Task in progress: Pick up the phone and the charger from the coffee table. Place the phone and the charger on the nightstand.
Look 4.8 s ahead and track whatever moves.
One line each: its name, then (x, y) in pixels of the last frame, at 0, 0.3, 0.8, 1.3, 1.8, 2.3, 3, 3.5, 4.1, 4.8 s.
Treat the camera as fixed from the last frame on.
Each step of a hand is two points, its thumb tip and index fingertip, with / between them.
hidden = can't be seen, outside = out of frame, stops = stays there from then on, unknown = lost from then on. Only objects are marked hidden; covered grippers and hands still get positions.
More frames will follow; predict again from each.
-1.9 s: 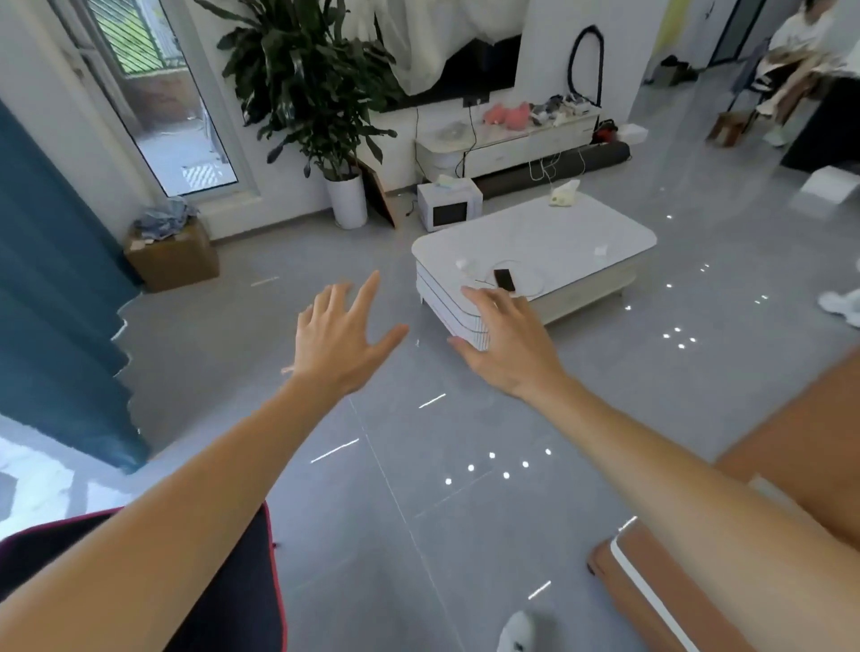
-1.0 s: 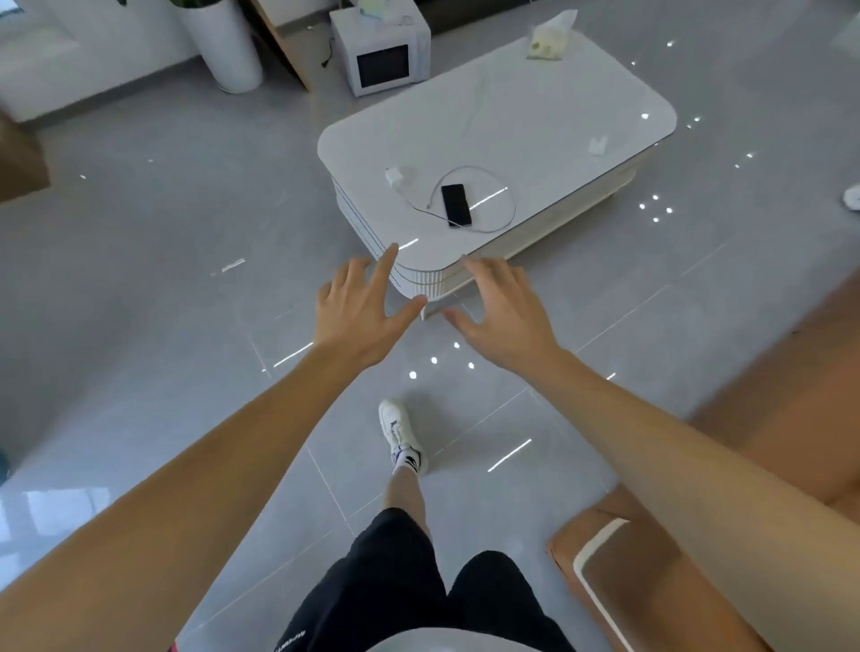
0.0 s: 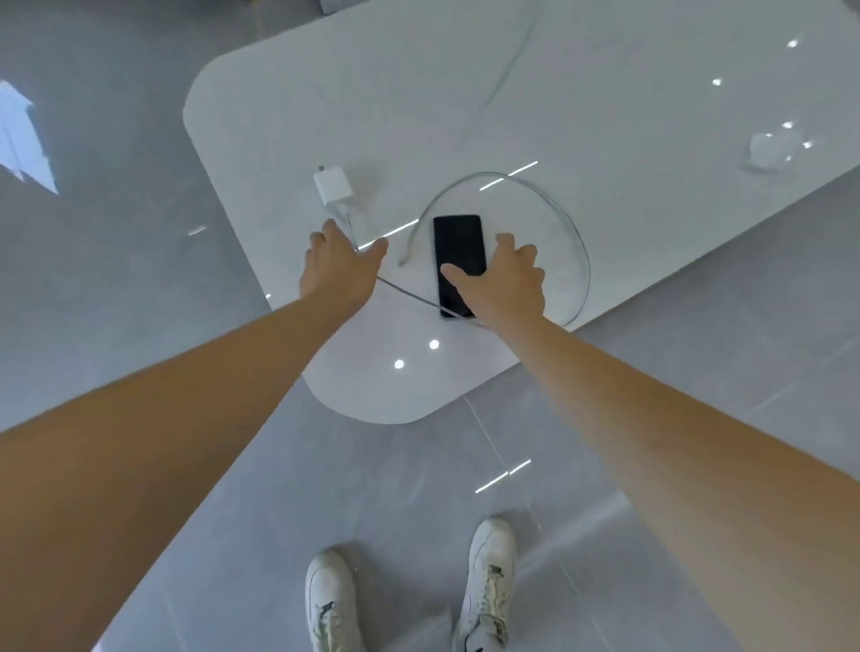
black smartphone: (460, 255) (458, 250) (455, 252) (446, 217) (272, 139) hidden hidden hidden hidden hidden
white charger with cable: (333, 185) (334, 180) (335, 185) (326, 154) hidden hidden hidden hidden hidden hidden
left hand: (381, 238)/(336, 229) (376, 186)/(322, 201) (348, 200)/(324, 206) (348, 173)/(323, 191) unknown
right hand: (445, 266)/(497, 245) (427, 279)/(476, 255) (434, 283)/(475, 253) (400, 254)/(463, 212) (74, 293)/(338, 108) unknown

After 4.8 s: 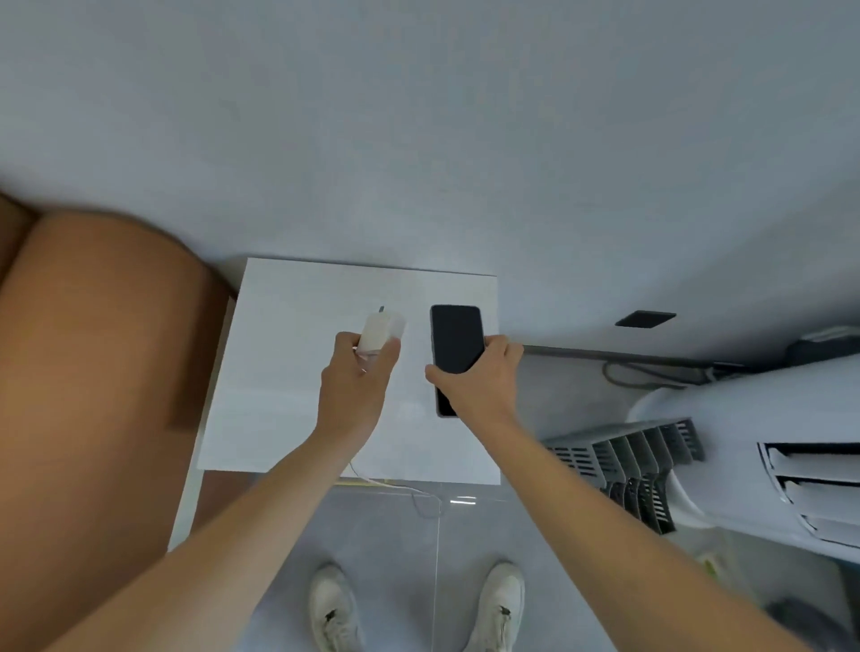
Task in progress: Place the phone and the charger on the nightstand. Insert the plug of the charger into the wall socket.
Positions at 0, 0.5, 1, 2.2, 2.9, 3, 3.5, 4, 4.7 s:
black smartphone: (457, 350) (449, 332) (448, 315) (447, 325) stops
white charger with cable: (380, 332) (391, 335) (390, 325) (558, 404) (653, 415) (659, 405) (655, 382) (650, 355) (649, 344)
left hand: (393, 340)/(375, 351) (404, 341)/(383, 349) (402, 330)/(381, 339) (464, 487)/(454, 521) (519, 425)/(521, 428) (528, 416)/(530, 420) (580, 380)/(573, 386) (591, 358)/(576, 367) (590, 356)/(575, 364)
right hand: (425, 371)/(475, 348) (424, 351)/(467, 336) (423, 328)/(467, 317) (566, 378)/(557, 398) (630, 398)/(638, 389) (637, 389)/(643, 382) (645, 367)/(646, 363) (640, 336)/(641, 342) (637, 324)/(637, 329)

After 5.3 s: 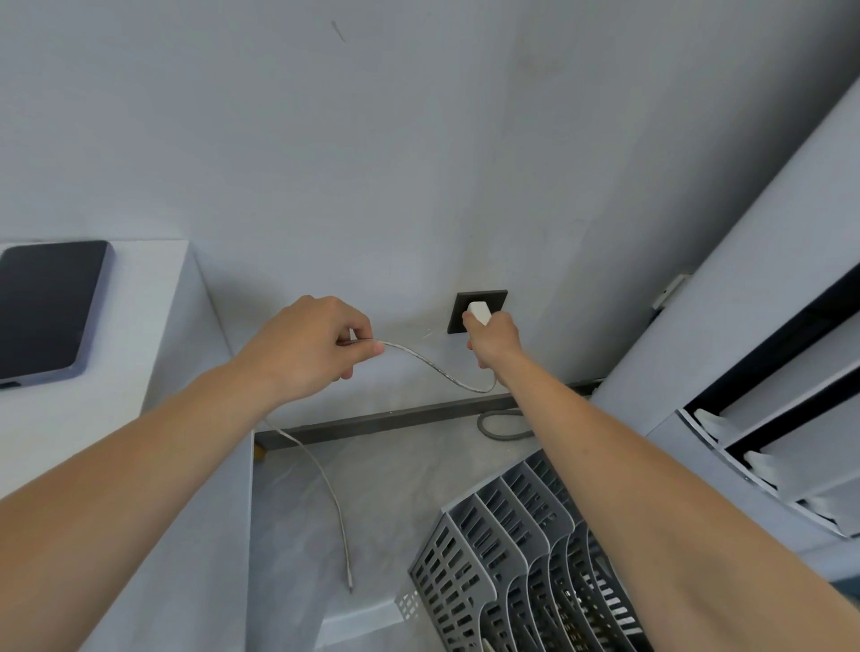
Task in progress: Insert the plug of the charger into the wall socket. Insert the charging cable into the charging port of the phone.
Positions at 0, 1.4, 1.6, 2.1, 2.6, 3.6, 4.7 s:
white charger with cable: (478, 315) (472, 327) (465, 330) (431, 341) (190, 372) (351, 383) (310, 408)
left hand: (383, 341)/(364, 361) (390, 358)/(365, 376) (368, 376)/(345, 395) (259, 405)/(265, 441) outside outside outside
right hand: (465, 310)/(477, 326) (414, 369)/(415, 356) (406, 369)/(395, 380) (335, 371)/(329, 387) (286, 324)/(295, 371) (187, 368)/(176, 395) outside

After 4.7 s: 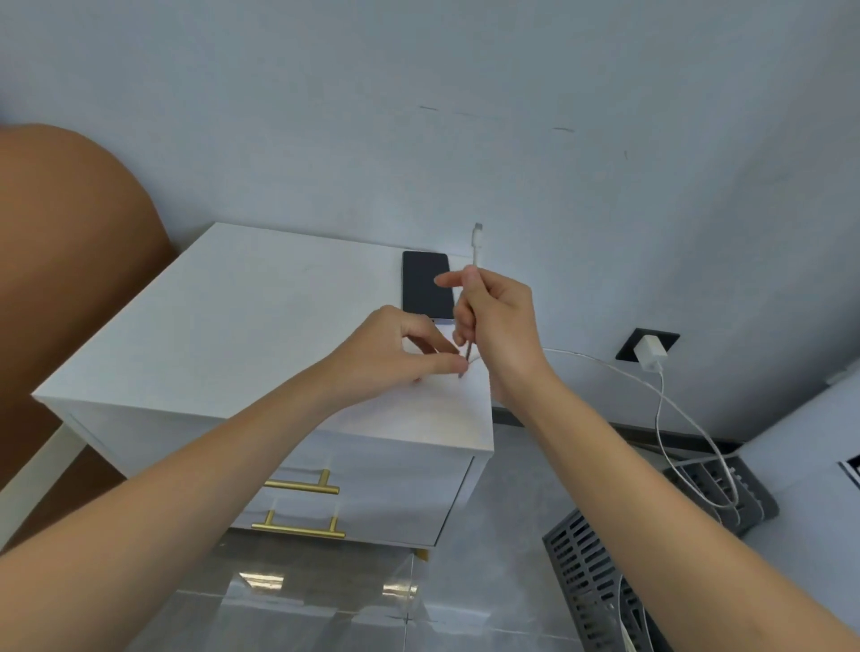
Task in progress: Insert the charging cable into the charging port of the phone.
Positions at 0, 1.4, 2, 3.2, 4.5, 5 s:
black smartphone: (426, 285) (437, 297) (442, 293) (435, 292) (444, 296) (452, 290)
left hand: (460, 355)/(458, 363) (406, 305)/(458, 294) (422, 304)/(452, 286) (402, 312)/(451, 288) (410, 290)/(471, 289) (361, 325)/(367, 305)
right hand: (472, 270)/(440, 288) (471, 336)/(466, 350) (478, 333)/(471, 344) (469, 328)/(472, 348) (452, 341)/(461, 364) (469, 331)/(471, 335)

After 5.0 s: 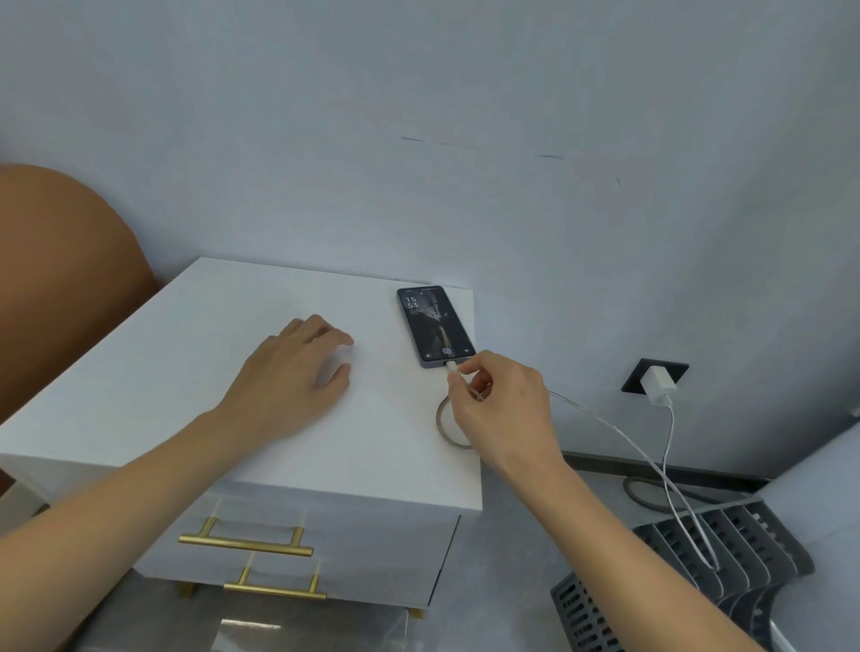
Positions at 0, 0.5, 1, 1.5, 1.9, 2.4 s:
right hand: (455, 371)/(459, 374) (474, 367)/(479, 372) (487, 370)/(488, 381) stops

